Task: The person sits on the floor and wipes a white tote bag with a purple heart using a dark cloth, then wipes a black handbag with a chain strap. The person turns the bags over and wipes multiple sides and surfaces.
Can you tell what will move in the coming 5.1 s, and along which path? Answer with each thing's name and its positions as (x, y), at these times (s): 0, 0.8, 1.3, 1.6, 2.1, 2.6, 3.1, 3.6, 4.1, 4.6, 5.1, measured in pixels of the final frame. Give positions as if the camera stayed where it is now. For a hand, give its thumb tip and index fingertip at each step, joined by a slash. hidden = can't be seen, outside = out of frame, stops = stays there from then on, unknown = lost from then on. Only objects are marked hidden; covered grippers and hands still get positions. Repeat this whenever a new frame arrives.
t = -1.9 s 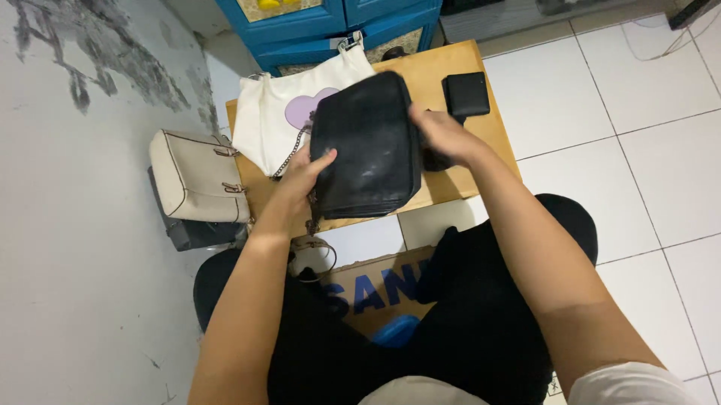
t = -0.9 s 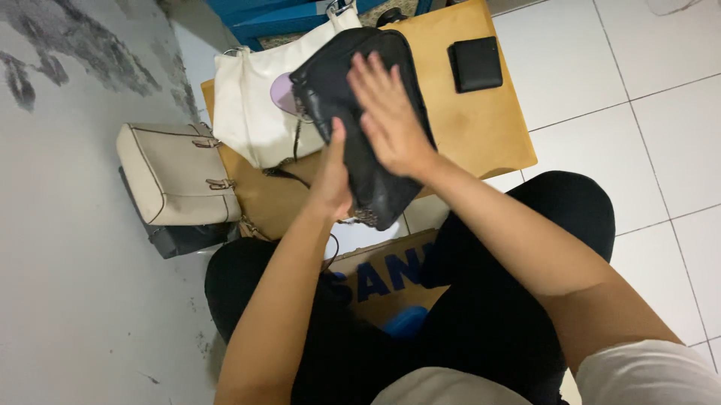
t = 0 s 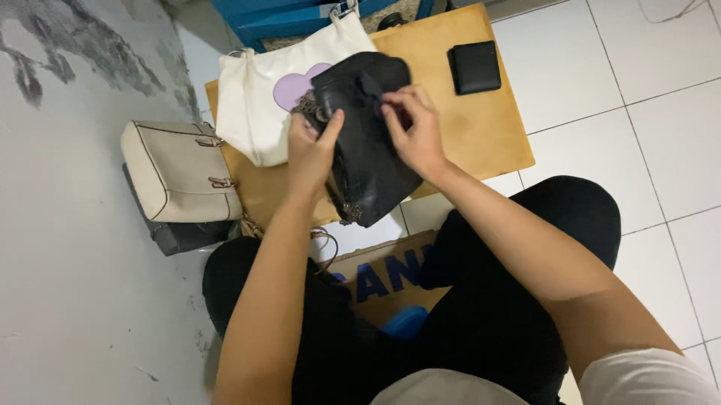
black handbag with chain strap: (365, 137) (353, 134) (358, 125) (364, 123) (357, 124) (395, 140) (369, 122) (368, 122) (366, 116) (369, 111) (388, 155)
dark cloth: (381, 88) (369, 159) (352, 197) (406, 126) (386, 138) (444, 38) (379, 164) (352, 211) (413, 28) (411, 133) (357, 134)
left hand: (341, 113)/(327, 109) (320, 116)/(313, 127) (316, 99)/(314, 111) (318, 97)/(318, 96) (325, 89)/(327, 95) (376, 108)/(375, 101) (331, 92)/(306, 79) (317, 93)/(301, 84) (327, 98)/(323, 81) (366, 113)/(339, 93) (385, 134)/(368, 136)
right hand: (385, 105)/(382, 95) (365, 150)/(362, 146) (367, 199)/(368, 200) (425, 108)/(416, 117) (393, 164)/(390, 149) (426, 95)/(440, 80) (398, 172)/(384, 165) (370, 214)/(360, 210) (403, 74)/(406, 51) (423, 129)/(412, 125) (397, 142)/(363, 112)

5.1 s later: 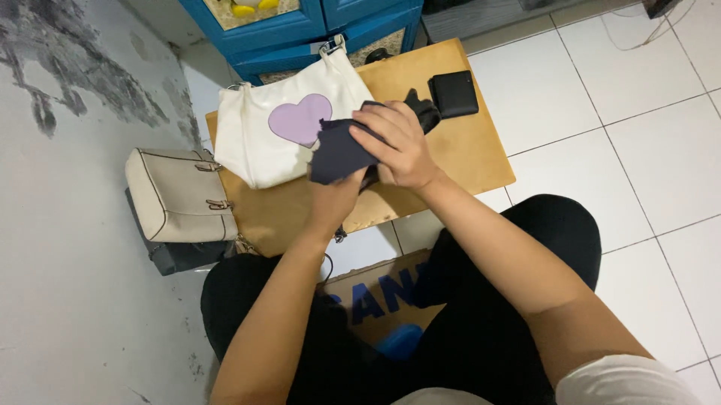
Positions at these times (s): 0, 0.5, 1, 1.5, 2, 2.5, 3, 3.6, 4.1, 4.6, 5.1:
black handbag with chain strap: (374, 171) (390, 168) (379, 144) (376, 141) (396, 120) (384, 152) (380, 157) (382, 155) (386, 155) stops
dark cloth: (342, 151) (369, 138) (396, 84) (418, 83) (389, 148) (385, 162) (357, 181) (392, 153) (420, 183) (377, 196) (428, 154)
left hand: (371, 153)/(355, 155) (380, 150)/(370, 134) (373, 145)/(355, 136) (338, 125)/(319, 116) (292, 106)/(323, 111) (343, 183)/(324, 166) (330, 185)/(322, 179) (343, 173)/(335, 178) (343, 166)/(332, 171) (395, 201)/(375, 156) (406, 210)/(372, 155)
right hand: (378, 157)/(347, 131) (398, 143)/(374, 121) (409, 129)/(407, 86) (443, 92)/(420, 78) (401, 183)/(393, 159) (373, 164)/(379, 156) (374, 184)/(342, 174) (396, 177)/(382, 154) (448, 192)/(421, 191) (368, 198)/(356, 190) (450, 169)/(435, 162)

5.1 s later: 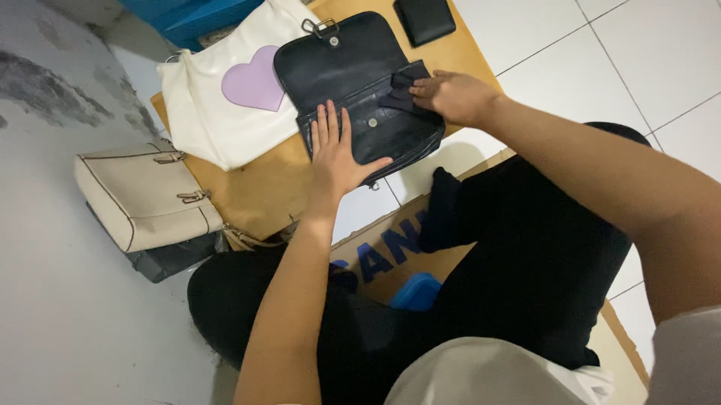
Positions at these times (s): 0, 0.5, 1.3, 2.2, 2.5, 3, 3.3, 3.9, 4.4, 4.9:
black handbag with chain strap: (360, 99) (357, 92) (358, 95) (356, 100) (357, 98) (356, 92) (356, 96) (358, 100) (355, 103) (359, 116)
dark cloth: (403, 92) (416, 107) (329, 141) (354, 120) (412, 80) (409, 162) (310, 93) (398, 80) (396, 84) (371, 79)
left hand: (391, 160)/(342, 106) (400, 166)/(366, 114) (354, 186)/(312, 126) (387, 173)/(334, 114) (389, 172)/(343, 118) (381, 176)/(340, 115) (298, 140)/(284, 110) (314, 133)/(296, 113) (315, 135)/(299, 118) (327, 143)/(308, 137)
right hand: (430, 104)/(413, 100) (415, 145)/(408, 123) (352, 164)/(320, 150) (383, 137)/(349, 134) (432, 90)/(426, 80) (396, 150)/(392, 154) (345, 111)/(316, 97) (417, 62)/(389, 52) (429, 103)/(411, 95) (380, 48)/(365, 44)

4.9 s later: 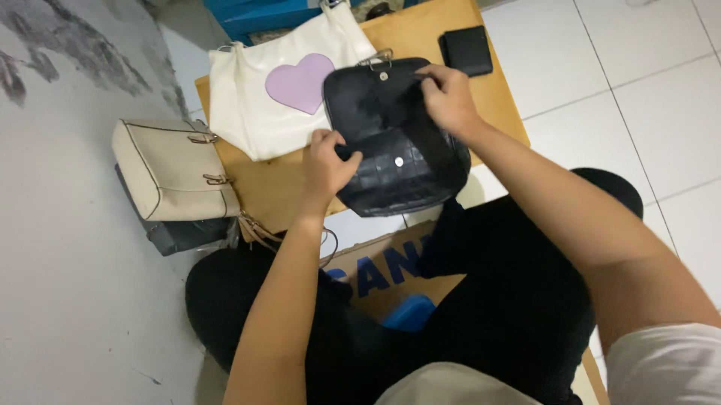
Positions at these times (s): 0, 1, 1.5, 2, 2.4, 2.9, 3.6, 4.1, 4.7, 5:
black handbag with chain strap: (392, 137) (393, 154) (396, 143) (397, 146) (396, 154) (391, 153) (404, 167) (401, 166) (396, 153) (397, 111)
dark cloth: (410, 106) (336, 104) (398, 77) (425, 59) (469, 108) (471, 107) (479, 136) (459, 108) (417, 89) (468, 59)
left hand: (357, 157)/(341, 149) (335, 139)/(336, 132) (373, 123)/(367, 89) (379, 123)/(365, 91) (372, 129)/(333, 75) (364, 132)/(337, 87) (387, 176)/(368, 172) (382, 165)/(328, 127) (373, 131)/(361, 124) (362, 116)/(359, 98)
right hand: (425, 80)/(411, 74) (336, 136)/(340, 125) (400, 112)/(399, 99) (423, 97)/(417, 60) (473, 97)/(465, 85) (456, 96)/(452, 64) (463, 119)/(448, 101) (458, 132)/(436, 127) (416, 132)/(398, 128) (476, 59)/(459, 59)

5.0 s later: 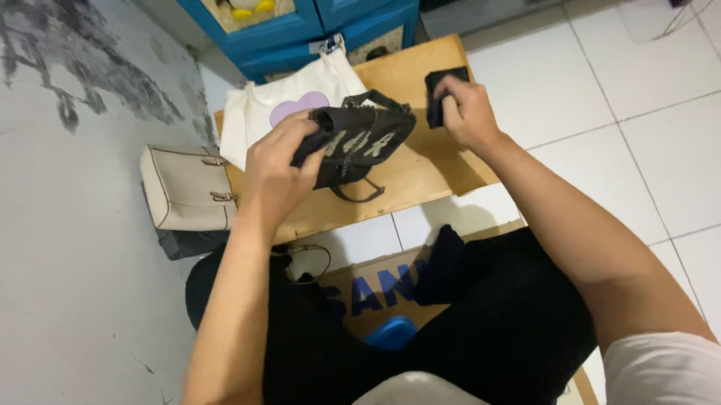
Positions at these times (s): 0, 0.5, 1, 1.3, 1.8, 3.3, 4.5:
black handbag with chain strap: (355, 142) (352, 162) (352, 157) (330, 160) (336, 166) (313, 184) (327, 181)
dark cloth: (442, 99) (402, 168) (423, 182) (427, 132) (431, 91) (357, 159) (369, 172)
left hand: (326, 145)/(321, 130) (324, 159)/(322, 144) (320, 157)/(318, 123) (311, 180)/(327, 150) (308, 174)/(320, 134) (312, 170)/(306, 151) (323, 175)/(322, 159)
right hand: (449, 99)/(434, 99) (373, 136)/(368, 133) (395, 145)/(379, 141) (398, 127)/(377, 103) (364, 123)/(350, 107) (331, 171)/(322, 162) (344, 174)/(328, 165)

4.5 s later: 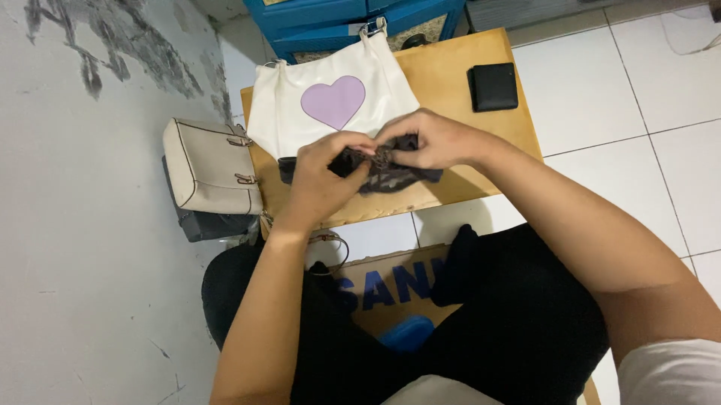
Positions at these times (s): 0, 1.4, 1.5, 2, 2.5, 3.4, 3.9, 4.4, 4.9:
black handbag with chain strap: (372, 171) (363, 146) (358, 146) (375, 145) (354, 173) (347, 168) (332, 170) (355, 167) (340, 176)
dark cloth: (415, 164) (495, 84) (505, 85) (493, 107) (539, 44) (435, 205) (463, 157) (449, 154) (452, 145)
left hand: (371, 164)/(375, 147) (322, 142)/(314, 124) (322, 138)/(315, 124) (362, 156)/(344, 92) (319, 161)/(325, 135) (302, 163)/(299, 124) (312, 153)/(298, 132) (365, 171)/(324, 107) (320, 155)/(321, 177)
right hand: (387, 164)/(371, 154) outside outside (477, 23)/(478, 18) outside (379, 186)/(394, 174) (431, 97)/(434, 111) (414, 84)/(410, 91) (421, 127)/(418, 129)

